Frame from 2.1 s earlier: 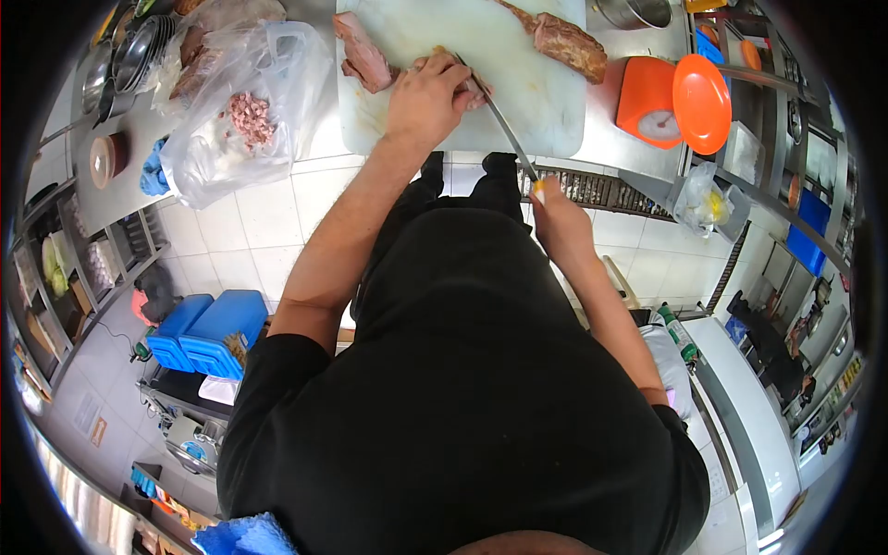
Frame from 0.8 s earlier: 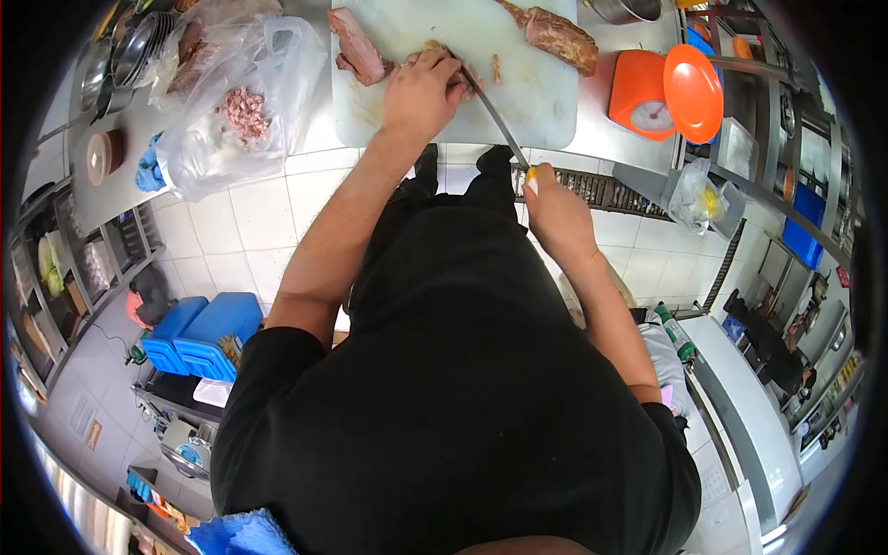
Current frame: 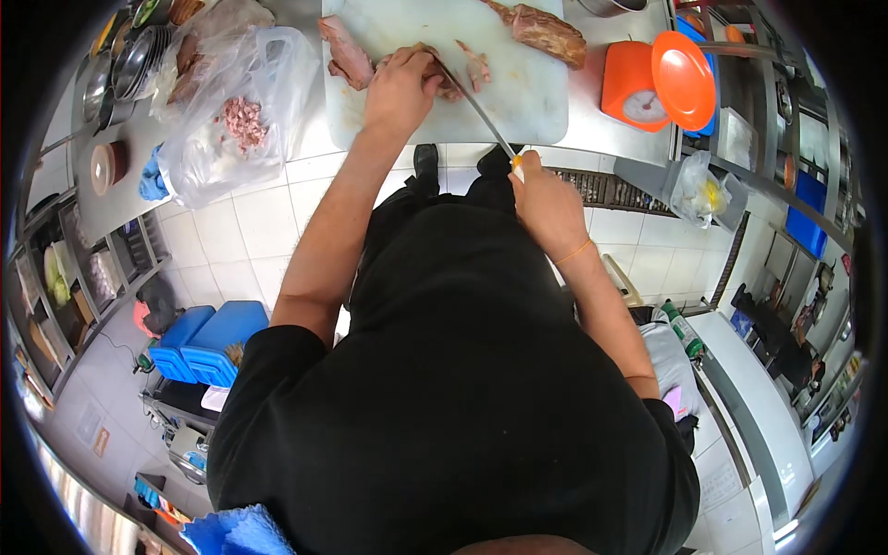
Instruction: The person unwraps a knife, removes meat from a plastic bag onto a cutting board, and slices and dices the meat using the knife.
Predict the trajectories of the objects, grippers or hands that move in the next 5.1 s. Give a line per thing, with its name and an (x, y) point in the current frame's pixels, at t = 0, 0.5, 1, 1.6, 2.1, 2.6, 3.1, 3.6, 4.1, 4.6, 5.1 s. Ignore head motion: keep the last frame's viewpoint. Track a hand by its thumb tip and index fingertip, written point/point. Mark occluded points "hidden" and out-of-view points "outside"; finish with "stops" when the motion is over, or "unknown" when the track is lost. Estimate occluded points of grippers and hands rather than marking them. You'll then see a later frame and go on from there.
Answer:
long knife with yellow and white handle: (493, 129) (468, 99) (479, 114) (490, 127) (468, 97) (481, 122) (469, 95) (486, 117) (478, 118) (457, 88) (469, 116)
left hand: (434, 77)/(429, 59) (437, 76)/(430, 59) (436, 77)/(430, 59) (430, 77)/(423, 59) (429, 76)/(423, 64) (420, 71)/(418, 59) (417, 70)/(415, 62) (416, 73)/(413, 62) (414, 73)/(414, 63) (415, 73)/(412, 68) (416, 77)/(408, 71)
right hand: (514, 178)/(530, 168) (484, 140)/(499, 130) (497, 158)/(513, 146) (513, 175)/(530, 164) (488, 134)/(504, 122) (504, 167)/(520, 157) (490, 134)/(505, 122) (512, 163)/(529, 151) (505, 165)/(521, 149) (485, 125)/(499, 112) (493, 157)/(509, 145)

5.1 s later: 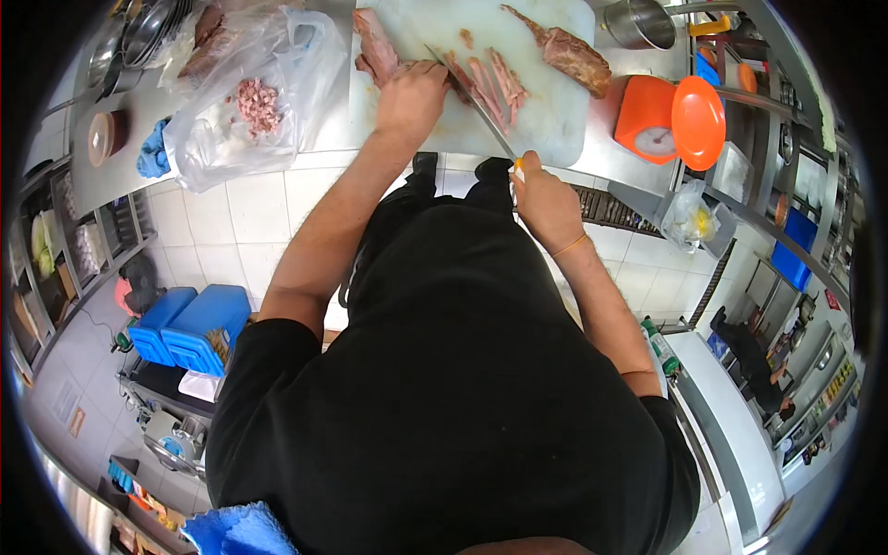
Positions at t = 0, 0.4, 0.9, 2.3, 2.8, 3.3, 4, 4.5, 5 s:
long knife with yellow and white handle: (494, 132) (480, 112) (504, 143) (558, 132) (557, 149) (556, 147) (541, 143) stops
portion of pink cured meat: (470, 86) (474, 84) (485, 89) (489, 104) (491, 100) (489, 91) stops
left hand: (446, 85)/(439, 78) (445, 83)/(440, 77) (448, 84)/(443, 76) (469, 121)/(515, 86) (492, 135)/(523, 86) (499, 105)/(500, 79) (489, 121)/(489, 80) (486, 126)/(485, 82) (505, 101)/(503, 62)
right hand: (512, 176)/(528, 165) (498, 153)/(513, 139) (522, 190)/(537, 180) (563, 181)/(579, 178) (558, 198)/(574, 200) (558, 194)/(573, 193) (541, 191)/(557, 188) (541, 189)/(556, 188) (546, 189)/(563, 184)

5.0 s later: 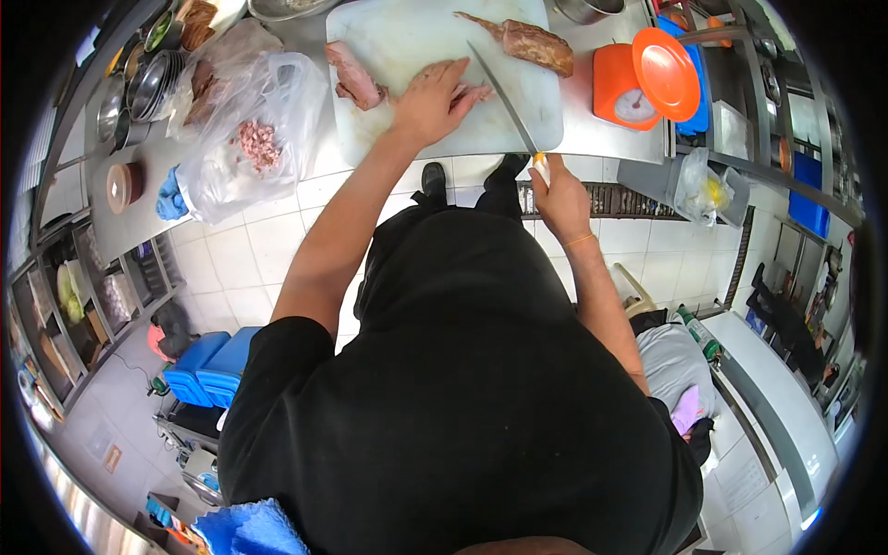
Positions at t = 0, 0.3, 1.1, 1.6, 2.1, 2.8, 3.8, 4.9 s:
long knife with yellow and white handle: (519, 126) (518, 124) (498, 98) (492, 96) (494, 101) (488, 110) (461, 82) (481, 121)
portion of pink cured meat: (452, 96) (455, 96) (437, 104) (436, 102) (436, 99) (433, 100) (441, 94) (451, 91)
left hand: (473, 97)/(463, 62) (472, 106)/(464, 74) (482, 97)/(480, 90) (480, 98)/(477, 89) (471, 101)/(468, 89) (467, 101)/(463, 92) (460, 106)/(456, 93) (447, 108)/(441, 94)
right hand: (532, 171)/(548, 165) (532, 169)/(549, 166) (514, 132)/(528, 123) (506, 134)/(520, 121) (510, 141)/(526, 129) (502, 149)/(518, 138) (480, 112)/(493, 100) (500, 158)/(517, 147)

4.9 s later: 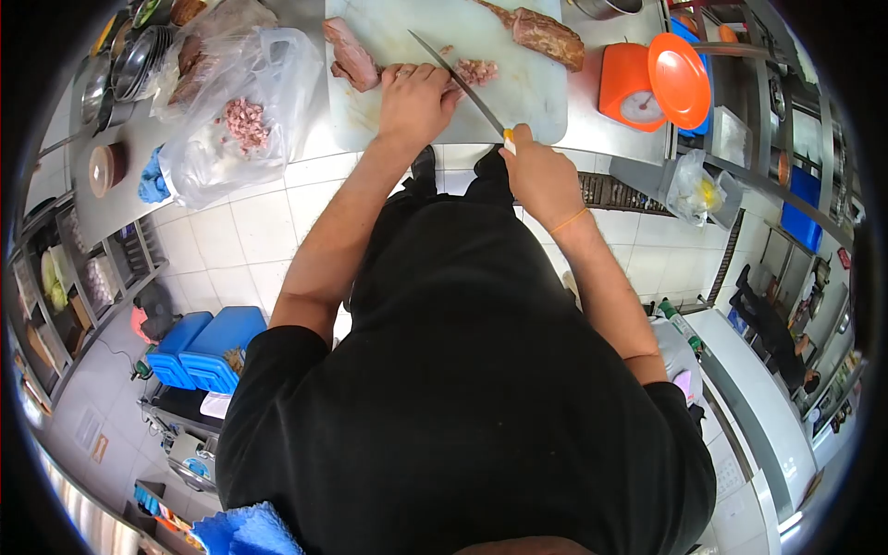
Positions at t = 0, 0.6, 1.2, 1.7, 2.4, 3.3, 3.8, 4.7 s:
long knife with yellow and white handle: (486, 111) (465, 84) (459, 93) (464, 112) (472, 88) (449, 80) (444, 83) (435, 82)
left hand: (449, 95)/(444, 80) (450, 96)/(447, 83) (441, 96)/(441, 87) (437, 97)/(435, 88) (445, 102)/(441, 83) (444, 97)/(441, 88) (435, 95)/(431, 87) (426, 99)/(425, 91)
right hand: (503, 152)/(521, 141) (483, 119)/(498, 109) (476, 131)/(490, 120) (478, 156)/(497, 145) (490, 125)/(506, 115) (468, 115)/(483, 100) (459, 121)/(475, 111) (456, 116)/(471, 101)

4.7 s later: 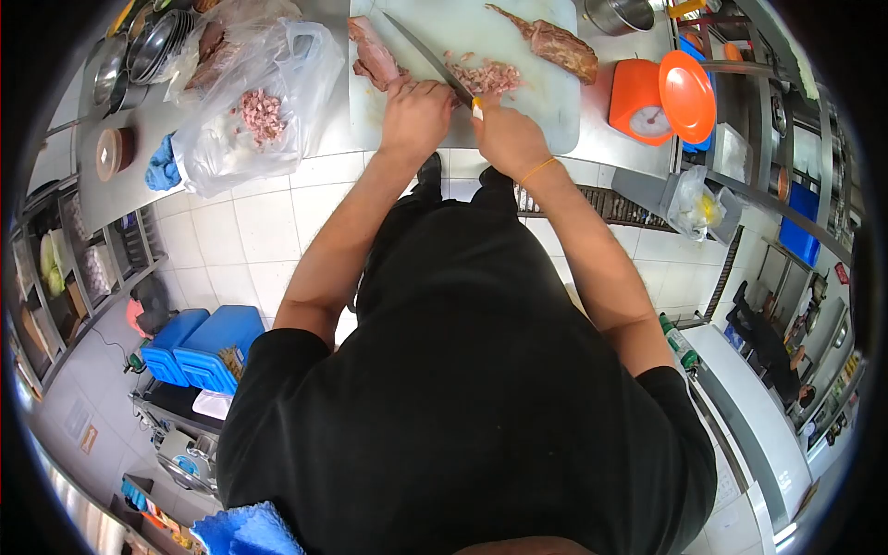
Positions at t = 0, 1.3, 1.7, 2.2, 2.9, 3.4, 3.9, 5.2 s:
long knife with yellow and white handle: (457, 86) (450, 93) (439, 95) (435, 96) (483, 94) (475, 101) (469, 98) (454, 104)
left hand: (446, 102)/(445, 95) (430, 105)/(434, 92) (427, 102)/(429, 95) (417, 109)/(424, 101) (467, 109)/(455, 102) (458, 113)/(460, 106) (458, 112)/(457, 106) (448, 116)/(445, 111)
right hand: (475, 121)/(490, 107) (467, 128)/(482, 118) (457, 128)/(466, 119) (448, 129)/(462, 120) (496, 127)/(513, 118) (491, 141)/(506, 127) (482, 138)/(496, 125) (469, 137)/(484, 125)

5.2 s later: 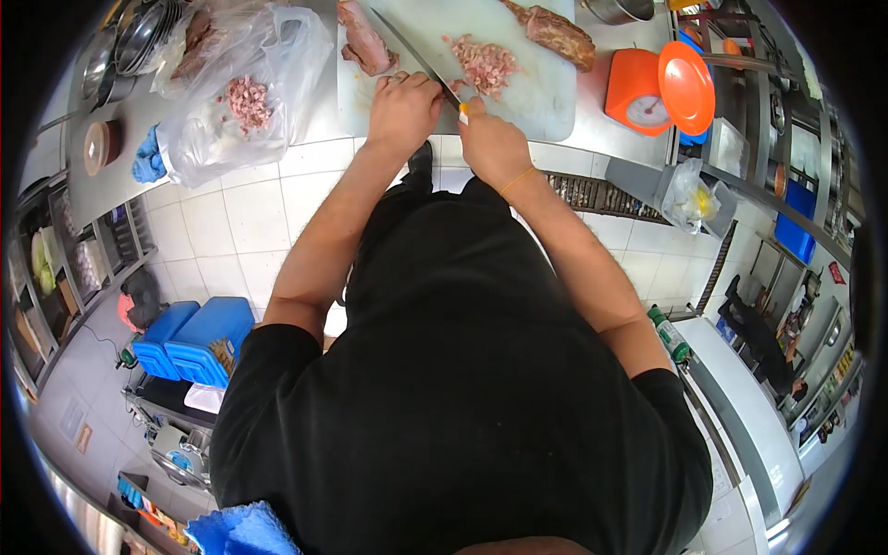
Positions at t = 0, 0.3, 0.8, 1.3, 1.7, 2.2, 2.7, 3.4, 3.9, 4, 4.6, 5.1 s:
long knife with yellow and white handle: (445, 89) (450, 90) (440, 85) (444, 83) (438, 85) (545, 101) (529, 112) (460, 119) (297, 115) (304, 106) (533, 97) (500, 133)
portion of pink cured meat: (481, 67) (481, 66) (480, 65) (480, 64) (479, 66) (483, 66) (482, 71) (458, 63) (207, 99) (239, 99) hidden hidden
left hand: (439, 101)/(436, 96) (437, 101)/(432, 94) (424, 103)/(423, 92) (427, 101)/(424, 99) (430, 101)/(427, 98) (449, 86)/(451, 79) (512, 84)/(492, 34) (469, 56)/(473, 49) (207, 70)/(204, 69) (210, 88)/(209, 87) (395, 51)/(396, 42) (397, 90)/(390, 79)
right hand: (460, 123)/(477, 111) (467, 127)/(483, 117) (457, 124)/(474, 113) (459, 120)/(476, 105) (455, 122)/(470, 110) (551, 139)/(567, 135) (525, 152)/(540, 156) (444, 148)/(455, 152) (332, 147)/(346, 127) (338, 142)/(352, 123) (529, 134)/(546, 137) (514, 176)/(535, 174)

